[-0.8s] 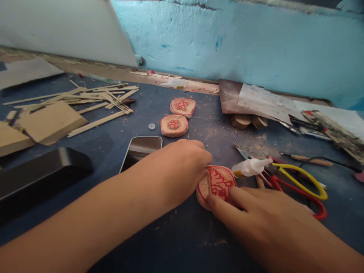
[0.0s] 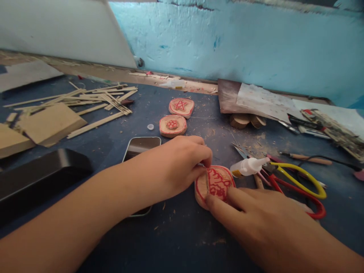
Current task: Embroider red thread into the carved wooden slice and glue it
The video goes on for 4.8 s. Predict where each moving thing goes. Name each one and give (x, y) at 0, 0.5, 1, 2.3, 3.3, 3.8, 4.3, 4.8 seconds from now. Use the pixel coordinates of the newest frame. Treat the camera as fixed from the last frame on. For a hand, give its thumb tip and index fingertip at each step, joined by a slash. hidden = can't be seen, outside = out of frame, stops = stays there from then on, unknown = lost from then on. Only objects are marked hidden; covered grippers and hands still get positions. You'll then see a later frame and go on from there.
short thin metal wire: (208, 182) (235, 182) (254, 188) (273, 188) (283, 166) (280, 167) (280, 168) (279, 171)
left hand: (203, 168)/(205, 172) (237, 177)/(239, 179) (274, 183)/(254, 165) (282, 175)/(277, 172) (245, 160)/(241, 136) (241, 152)/(234, 137) (245, 153)/(236, 133) (242, 148)/(232, 130)
right hand: (242, 217)/(203, 191) (235, 198)/(220, 196) (241, 189)/(241, 234) (259, 197)/(235, 226) (279, 168)/(250, 181) (273, 169)/(245, 182) (271, 171)/(246, 186) (273, 176)/(244, 193)

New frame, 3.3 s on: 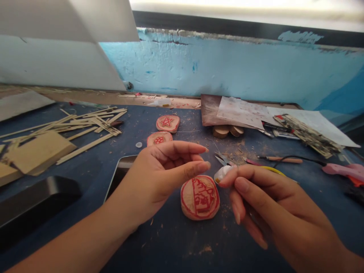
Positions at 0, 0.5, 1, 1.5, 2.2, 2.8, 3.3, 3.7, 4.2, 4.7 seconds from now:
short thin metal wire: (237, 173) (236, 174) (236, 175) (235, 177) (234, 178) (233, 178) stops
left hand: (211, 171)/(206, 151) (207, 164)/(203, 151) (211, 164)/(205, 148) (209, 161)/(202, 145) (209, 161)/(204, 146) (208, 161)/(204, 148) (207, 157)/(204, 148) (208, 160)/(204, 151) (208, 164)/(205, 153) (206, 164)/(204, 151)
right hand: (229, 176)/(218, 188) (227, 176)/(215, 189) (227, 178)/(216, 193) (227, 182)/(214, 199) (228, 183)/(217, 200) (224, 183)/(215, 201) (222, 184)/(215, 202) (223, 183)/(213, 201) (223, 184)/(211, 201) (223, 185)/(214, 204)

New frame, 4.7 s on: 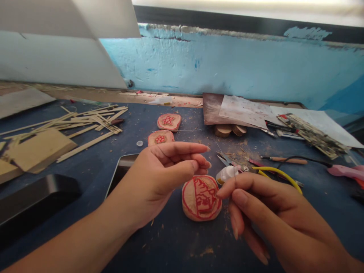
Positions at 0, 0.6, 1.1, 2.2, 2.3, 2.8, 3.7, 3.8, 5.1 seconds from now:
right hand: (227, 187)/(216, 206) (224, 188)/(214, 208) (223, 190)/(215, 209) (222, 189)/(214, 210) (221, 188)/(214, 210) (221, 188)/(212, 208) (219, 187)/(210, 207) (220, 188)/(210, 207) (218, 190)/(212, 210)

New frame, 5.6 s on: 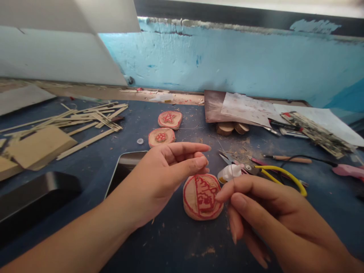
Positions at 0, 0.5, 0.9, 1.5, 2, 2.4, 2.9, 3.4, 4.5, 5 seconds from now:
short thin metal wire: (233, 180) (232, 180) (224, 179) (211, 185) (195, 190) stops
left hand: (217, 161)/(209, 148) (211, 163)/(207, 148) (211, 169)/(209, 161) (216, 180)/(208, 183) (193, 177)/(186, 184) (192, 178)/(186, 185) (199, 180)/(194, 185) (199, 179)/(197, 175) (198, 177)/(192, 177) (194, 176)/(196, 178)
right hand: (223, 192)/(216, 211) (220, 193)/(214, 213) (214, 190)/(216, 210) (214, 203)/(206, 207) (212, 228)/(190, 211) (214, 223)/(195, 206) (211, 224)/(192, 206) (209, 227)/(192, 204) (222, 224)/(192, 207) (223, 226)/(194, 209)

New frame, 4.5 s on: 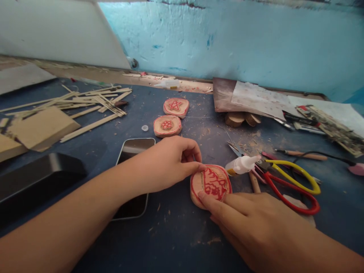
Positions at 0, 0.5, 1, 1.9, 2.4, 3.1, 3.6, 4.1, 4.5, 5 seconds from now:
short thin metal wire: (204, 183) (203, 182) (203, 182) (203, 184) (203, 182) (203, 182) (211, 188) (222, 195) (226, 195) (233, 194)
left hand: (206, 167)/(199, 167) (202, 166)/(203, 168) (199, 169)/(201, 170) (199, 170)/(197, 169) (195, 166)/(198, 173) (193, 168)/(200, 176) (200, 181)/(201, 195) unknown
right hand: (229, 216)/(199, 197) (232, 218)/(201, 199) (229, 215)/(201, 199) (223, 221)/(198, 202) (236, 222)/(205, 205) (234, 218)/(202, 202) (233, 199)/(223, 196) (234, 200)/(219, 204) (234, 205)/(222, 206) (245, 199)/(224, 188)

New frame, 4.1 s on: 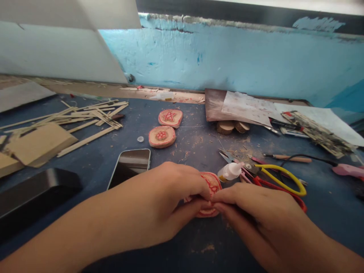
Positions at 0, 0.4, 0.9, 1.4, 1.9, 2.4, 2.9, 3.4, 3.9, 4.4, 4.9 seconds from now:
short thin metal wire: (212, 202) (215, 201) (220, 200) (221, 198) (222, 196) (224, 194) (226, 192) (230, 189) (228, 184) (227, 183) (227, 187)
right hand: (222, 205)/(209, 210) (221, 211)/(212, 212) (231, 204)/(213, 195) (235, 205)/(210, 195) (240, 205)/(223, 209) (238, 200)/(229, 222) (228, 204)/(236, 231) (228, 188)/(233, 220) (227, 186)/(224, 212) (220, 200)/(222, 216) (222, 207)/(223, 220)

